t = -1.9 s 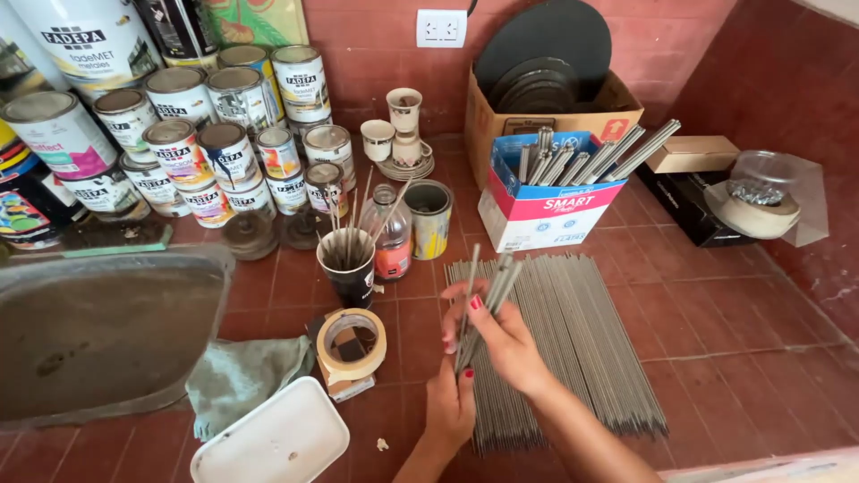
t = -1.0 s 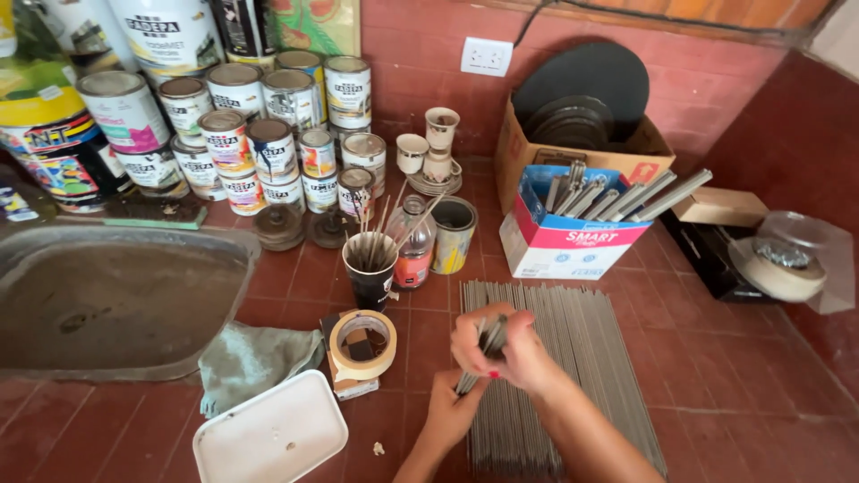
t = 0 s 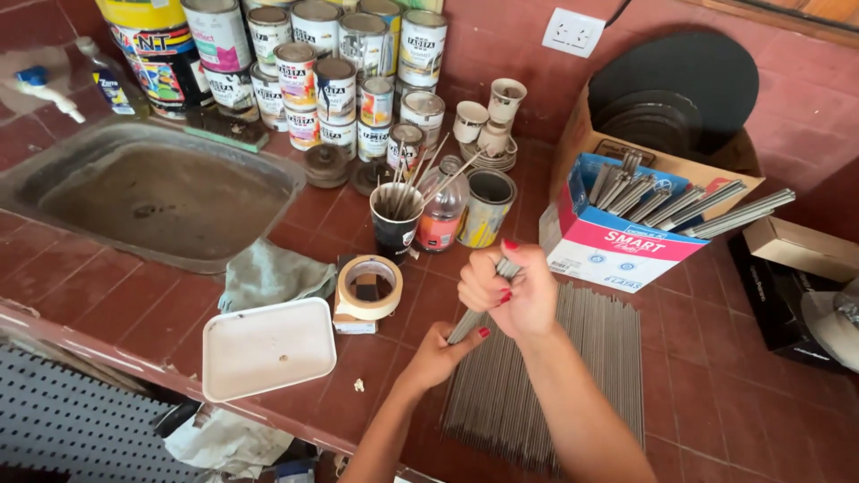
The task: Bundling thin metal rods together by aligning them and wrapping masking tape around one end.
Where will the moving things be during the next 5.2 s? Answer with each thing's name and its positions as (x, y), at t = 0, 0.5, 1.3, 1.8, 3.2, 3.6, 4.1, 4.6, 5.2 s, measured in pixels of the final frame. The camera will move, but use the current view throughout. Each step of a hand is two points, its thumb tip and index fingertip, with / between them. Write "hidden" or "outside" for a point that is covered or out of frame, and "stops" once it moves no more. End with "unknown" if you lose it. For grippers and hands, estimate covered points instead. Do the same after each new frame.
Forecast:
bundle of thin metal rods: (478, 311) (463, 303) (469, 315) (466, 319) (383, 293) (381, 303) (386, 284) (439, 318) (384, 302)
roll of masking tape: (369, 286) (369, 286) (369, 286) (369, 286) (425, 337) (460, 350) (477, 342) (472, 346) (458, 339)
left hand: (479, 338)/(461, 358) (469, 329)/(458, 353) (461, 359)/(462, 359) (444, 357)/(446, 376) (400, 335)/(405, 332) (408, 336)/(409, 332) (411, 333)/(405, 306) (426, 354)/(426, 349) (411, 358)/(417, 358)
right hand: (508, 246)/(512, 286) (484, 237)/(481, 279) (497, 252)/(497, 295) (485, 250)/(488, 295) (416, 361)/(420, 344) (453, 356)/(457, 315) (461, 344)/(456, 338) (441, 358)/(438, 343) (430, 362)/(422, 347)

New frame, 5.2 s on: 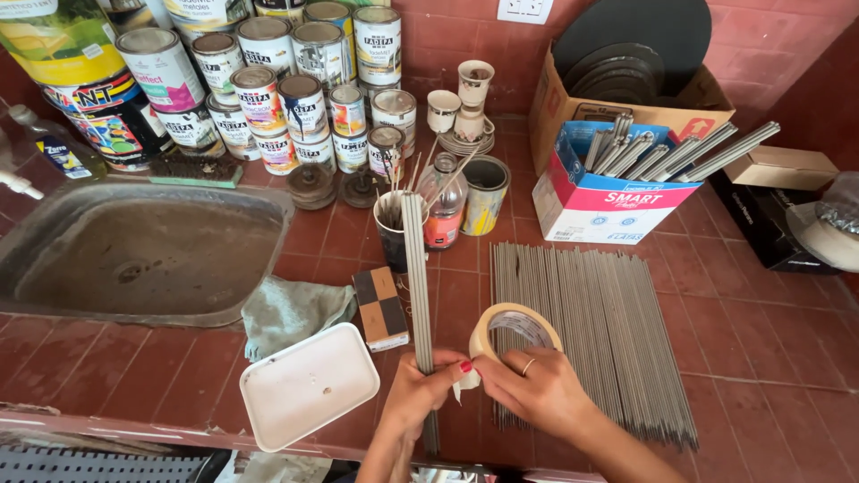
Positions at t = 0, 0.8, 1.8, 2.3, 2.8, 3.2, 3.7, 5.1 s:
bundle of thin metal rods: (420, 319) (302, 337) (435, 316) (511, 337) (511, 334) (546, 320) (485, 316) (486, 320)
roll of masking tape: (517, 343) (431, 306) (387, 300) stops
strip of masking tape: (466, 380) (389, 352) (510, 261) (506, 221) (504, 239) (559, 178) (545, 298) (511, 317)
left hand: (462, 369)/(467, 367) (371, 361)/(372, 338) (458, 360)/(469, 372) (516, 368)/(499, 385) (511, 370)/(497, 385) (510, 372)/(514, 399) (475, 357)/(489, 387) (477, 366)/(492, 391)
right hand: (489, 371)/(480, 358) (418, 336)/(421, 280) (527, 310)/(527, 273) (582, 253)/(509, 227) (535, 275)/(511, 243) (595, 208)/(569, 198) (526, 322)/(547, 315) (505, 331)/(507, 312)

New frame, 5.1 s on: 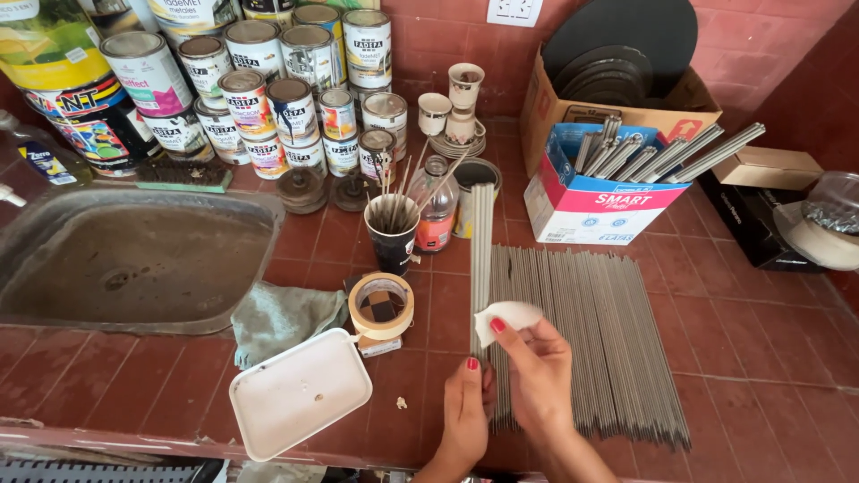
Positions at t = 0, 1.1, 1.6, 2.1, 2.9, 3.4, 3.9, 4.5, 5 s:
bundle of thin metal rods: (481, 319) (473, 311) (497, 311) (500, 312) (491, 313) (479, 312) (497, 317) (512, 321) (511, 324)
strip of masking tape: (505, 317) (498, 307) (520, 316) (527, 319) (514, 314) (509, 304) (487, 303) (498, 312) (511, 321)
left hand: (471, 366)/(487, 391) (467, 355)/(487, 380) (483, 359)/(496, 388) (486, 360)/(507, 378) (478, 361)/(494, 378) (473, 351)/(482, 348) (482, 357)/(479, 363) (493, 358)/(496, 393) (490, 353)/(489, 395)
right hand: (499, 331)/(501, 312) (480, 330)/(498, 306) (498, 313)/(524, 287) (495, 320)/(544, 283) (530, 320)/(560, 287) (488, 354)/(494, 322) (502, 337)/(513, 309) (524, 324)/(522, 297) (516, 316)/(499, 294)

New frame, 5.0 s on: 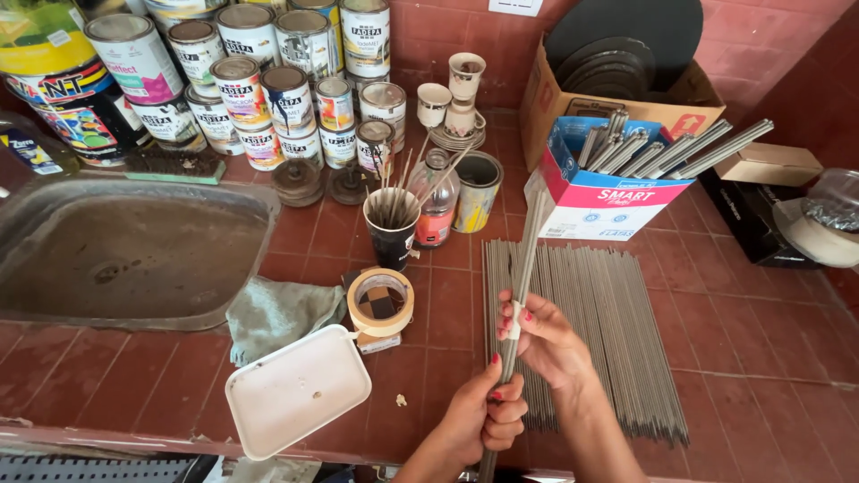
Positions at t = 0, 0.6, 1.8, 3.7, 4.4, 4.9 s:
bundle of thin metal rods: (515, 325) (483, 315) (522, 315) hidden (690, 150) (705, 162)
strip of masking tape: (515, 322) (490, 302) (527, 311) hidden hidden hidden
left hand: (494, 354)/(492, 398) (475, 353)/(486, 378) (502, 348)/(504, 385) (595, 407)/(589, 395) (579, 412)/(576, 395) (591, 404)/(583, 390)
right hand: (520, 317)/(503, 294) (558, 313)/(545, 293) (528, 335)/(542, 288) unknown

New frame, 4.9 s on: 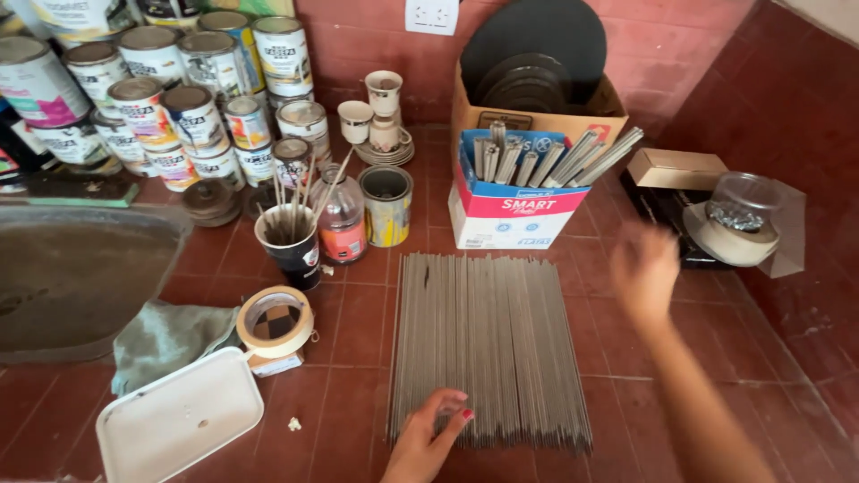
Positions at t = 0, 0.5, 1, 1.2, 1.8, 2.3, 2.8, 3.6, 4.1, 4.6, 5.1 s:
small bunch of thin metal rods: hidden (568, 347) (597, 336) (582, 330) (578, 342) (598, 385) (479, 337) (480, 338) (482, 337) (478, 349) (466, 353)
left hand: (467, 416)/(465, 402) (482, 419)/(482, 404) (455, 409)/(458, 397) (443, 402)/(448, 391) (415, 419)/(424, 406) (441, 416)/(449, 406) (482, 357)/(484, 337) (483, 355)/(492, 348) (487, 359)/(490, 341) (484, 363)/(490, 351) (469, 363)/(478, 351)
right hand: (622, 249)/(626, 236) (576, 362)/(608, 342) (589, 369)/(608, 355) (564, 363)/(592, 348) (590, 379)/(597, 382) (596, 402)/(596, 397) (504, 419)/(501, 383) (586, 385)/(602, 369) (615, 387)/(618, 395) (520, 416)/(517, 383) (514, 418)/(513, 393)

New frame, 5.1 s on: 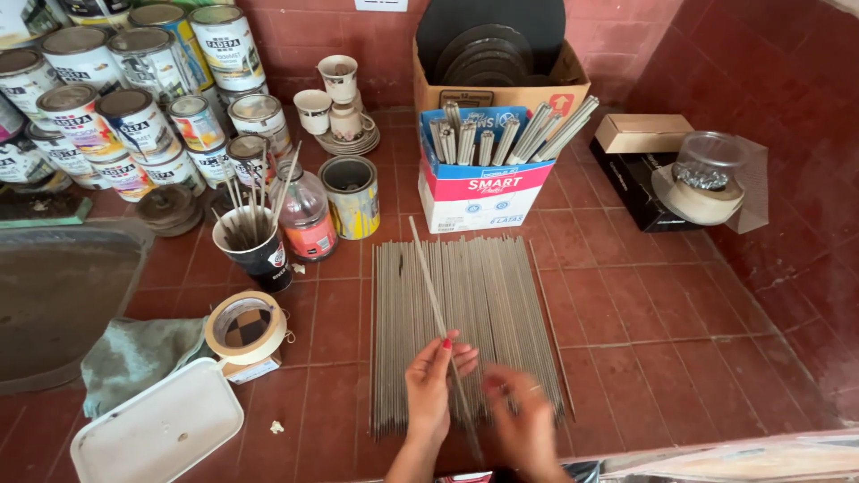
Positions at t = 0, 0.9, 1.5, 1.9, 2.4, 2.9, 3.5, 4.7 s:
right hand: (495, 395)/(492, 370) (586, 361)/(588, 363) (510, 395)/(506, 361) (470, 423)/(462, 394) (559, 368)/(568, 352) (558, 365)/(576, 350) (589, 360)/(591, 363) (484, 410)/(480, 382)

